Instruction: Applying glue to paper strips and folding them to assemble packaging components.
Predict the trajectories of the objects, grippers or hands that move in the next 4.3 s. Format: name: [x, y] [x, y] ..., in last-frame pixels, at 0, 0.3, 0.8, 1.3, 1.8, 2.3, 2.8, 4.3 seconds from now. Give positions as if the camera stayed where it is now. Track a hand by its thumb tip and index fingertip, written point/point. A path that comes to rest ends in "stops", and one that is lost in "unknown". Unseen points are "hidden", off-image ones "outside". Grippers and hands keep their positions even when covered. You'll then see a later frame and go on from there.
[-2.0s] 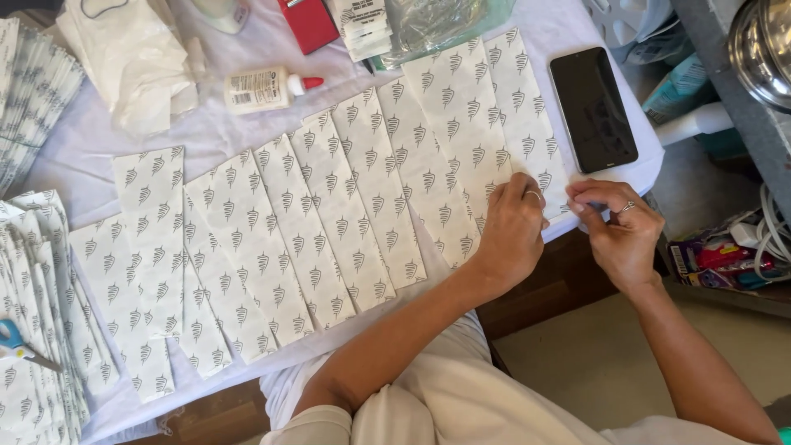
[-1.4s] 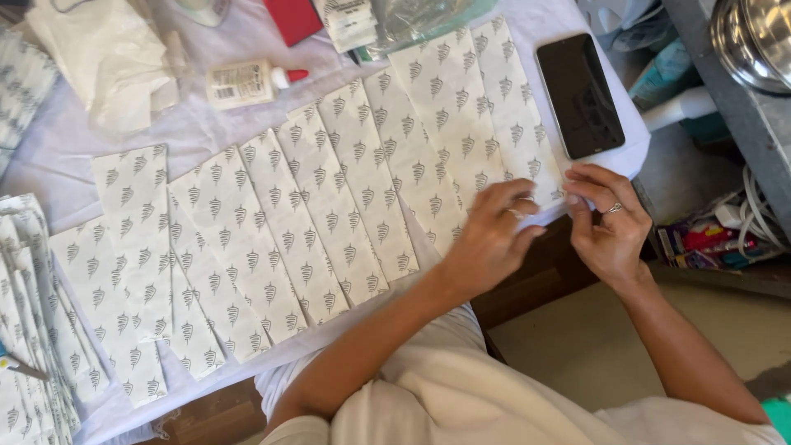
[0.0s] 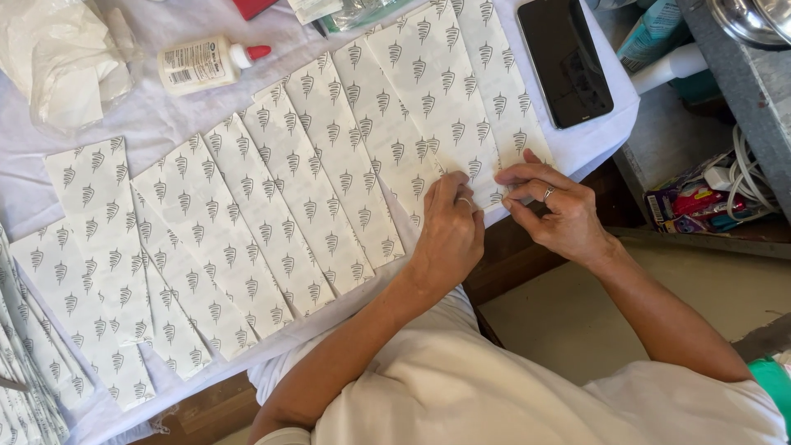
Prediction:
left hand: [476, 208]/[470, 207] [476, 207]/[474, 200] [484, 207]/[474, 191] [443, 240]/[436, 222] [437, 244]/[431, 244] [432, 236]/[426, 234] [433, 230]/[422, 222] [377, 277]/[371, 279]
right hand: [500, 199]/[507, 198] [485, 202]/[500, 187] [494, 197]/[499, 194] [461, 232]/[451, 218] [460, 229]/[455, 227] [446, 225]/[453, 221] [446, 229]/[447, 223] [409, 262]/[399, 264]

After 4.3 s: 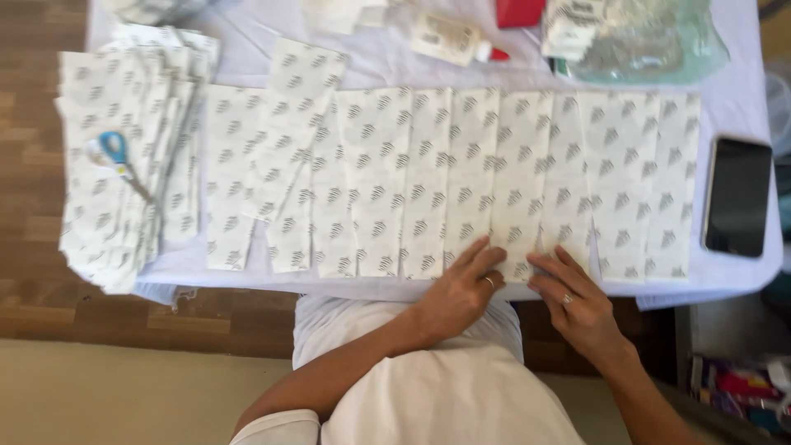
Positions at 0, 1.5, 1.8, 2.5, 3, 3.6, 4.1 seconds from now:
left hand: [505, 279]/[495, 279] [479, 274]/[502, 261] [482, 273]/[484, 268] [455, 280]/[446, 279] [457, 270]/[452, 271] [453, 269]/[455, 267] [433, 281]/[452, 266]
right hand: [535, 283]/[528, 280] [511, 272]/[521, 265] [523, 264]/[516, 260] [480, 281]/[474, 274] [472, 274]/[478, 276] [476, 271]/[469, 255] [471, 272]/[465, 254]

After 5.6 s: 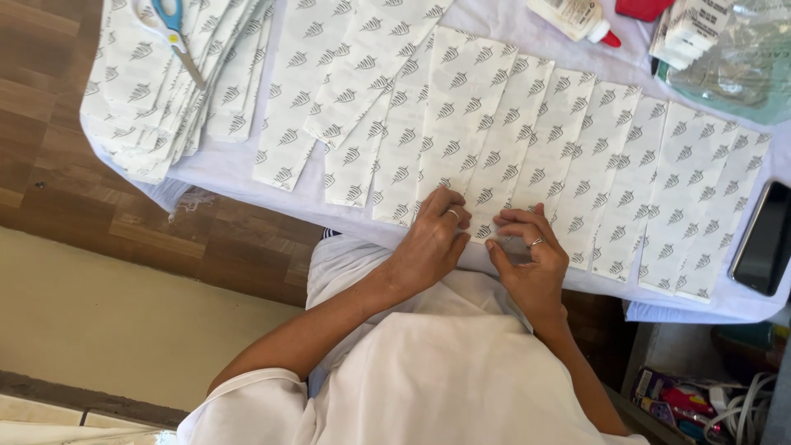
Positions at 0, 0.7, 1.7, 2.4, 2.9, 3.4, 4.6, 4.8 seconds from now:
left hand: [461, 231]/[461, 227] [478, 233]/[468, 224] [426, 233]/[427, 226] [429, 222]/[422, 219] [420, 217]/[426, 214] [430, 219]/[430, 215] [376, 223]/[373, 221] [378, 217]/[374, 216]
right hand: [486, 238]/[497, 234] [487, 236]/[490, 220] [443, 242]/[448, 232] [446, 229]/[451, 229] [449, 225]/[448, 212] [442, 223]/[447, 210] [401, 228]/[404, 222] [400, 222]/[407, 222]

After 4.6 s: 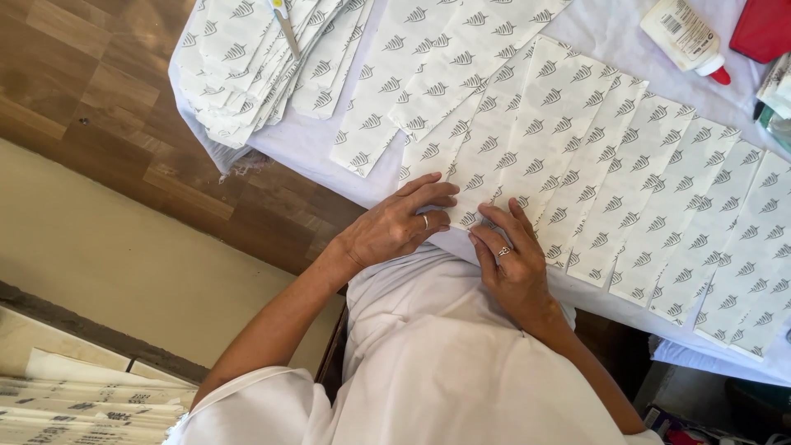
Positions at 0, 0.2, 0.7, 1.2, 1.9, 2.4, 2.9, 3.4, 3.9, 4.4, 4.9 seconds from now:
white printed paper sleeve: [433, 151] [433, 151] [433, 151] [433, 151] [430, 151] [425, 158] [423, 159] [423, 156] [415, 159] [394, 168] [394, 168]
left hand: [447, 224]/[445, 222] [450, 218]/[444, 217] [449, 212]/[447, 205] [459, 211]/[452, 205] [402, 202]/[407, 183] [394, 202]/[392, 203] [397, 196]/[393, 190] [390, 187]/[398, 183] [382, 186]/[395, 182] [377, 130]/[388, 115] [392, 136]/[393, 131]
right hand: [471, 233]/[476, 229] [472, 228]/[477, 229] [465, 218]/[476, 215] [469, 224]/[479, 221] [417, 211]/[424, 194] [421, 208]/[424, 208] [409, 201]/[422, 189] [419, 204]/[425, 189] [421, 204]/[424, 186] [406, 150]/[415, 134] [413, 150]/[416, 146]

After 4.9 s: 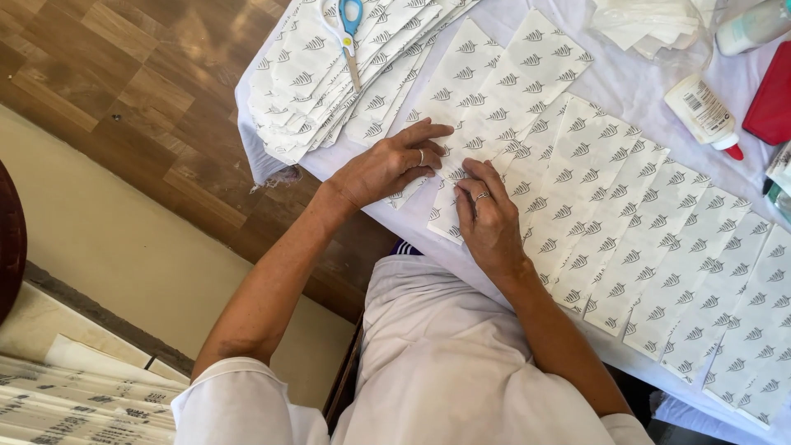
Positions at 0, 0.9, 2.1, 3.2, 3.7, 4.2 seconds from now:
white printed paper sleeve: [446, 95] [446, 95] [446, 95] [431, 113] [431, 108] [429, 115]
left hand: [437, 172]/[440, 167] [441, 164]/[434, 167] [444, 164]/[437, 150] [375, 197]/[372, 193] [379, 189]/[373, 188] [375, 188]/[372, 182]
right hand: [456, 186]/[459, 183] [460, 180]/[464, 184] [462, 180]/[469, 171] [389, 212]/[395, 208] [393, 198]/[400, 205] [390, 199]/[400, 190]

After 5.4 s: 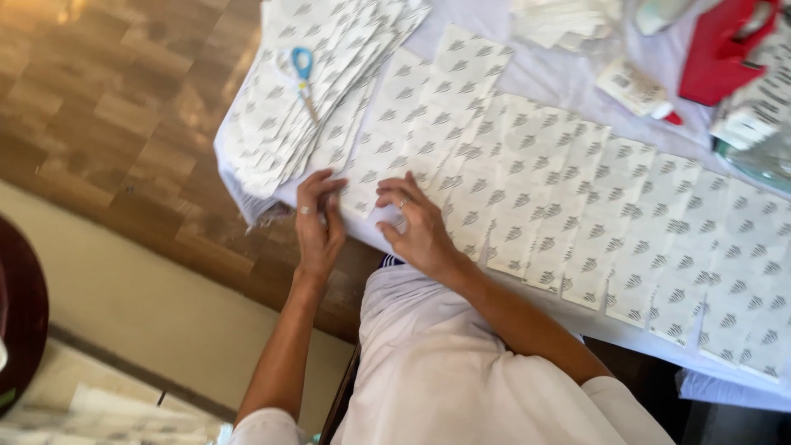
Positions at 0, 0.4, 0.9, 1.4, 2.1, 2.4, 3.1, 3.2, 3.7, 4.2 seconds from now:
white printed paper sleeve: [774, 303] [774, 303] [774, 303] [774, 303] [774, 303] [774, 303] outside outside [700, 230] [655, 226]
white printed paper sleeve: [739, 274] [739, 274] [739, 274] [739, 274] [739, 274] [739, 274] [749, 264] [748, 261] [644, 232] [622, 230]
white printed paper sleeve: [692, 256] [692, 256] [692, 256] [692, 256] [692, 256] [692, 256] [692, 256] [699, 244] [607, 217] [592, 221]
white printed paper sleeve: [650, 241] [650, 241] [650, 241] [650, 241] [660, 244] [662, 241] [658, 243] [658, 243] [588, 215] [578, 219]
white printed paper sleeve: [607, 224] [607, 224] [607, 224] [615, 214] [609, 222] [609, 222] [609, 222] [609, 222] [571, 202] [560, 221]
white printed paper sleeve: [569, 206] [569, 206] [576, 198] [575, 194] [571, 202] [571, 202] [571, 202] [571, 202] [550, 201] [545, 222]
white printed paper sleeve: [531, 188] [532, 184] [531, 180] [532, 174] [532, 174] [532, 174] [532, 174] [532, 174] [530, 193] [536, 208]
white printed paper sleeve: [439, 185] [439, 185] [439, 185] [439, 185] [439, 185] [439, 185] [420, 199] [419, 199] hidden hidden
white printed paper sleeve: [447, 105] [447, 105] [447, 105] [447, 105] [447, 105] [447, 105] [447, 108] [447, 106] [533, 135] [567, 144]
white printed paper sleeve: [386, 130] [386, 130] [386, 130] [386, 130] [386, 130] [386, 130] [384, 126] [386, 122] [459, 152] [507, 162]
left hand: [330, 194]/[336, 182] [430, 266]/[419, 254] [491, 276]/[495, 263] [488, 275]/[490, 266] [403, 246]/[415, 252] [395, 243]/[402, 246] [412, 158]/[403, 125] [417, 146]/[405, 109] [512, 184]/[491, 139] [542, 181]/[504, 135]
right hand: [377, 226]/[379, 209] [508, 268]/[513, 255] [509, 282]/[519, 265] [520, 283]/[520, 275] [598, 315]/[595, 321] [638, 326]/[634, 332] [710, 283]/[759, 273] [716, 280]/[772, 275] [622, 257]/[656, 231] [625, 229]/[670, 214]

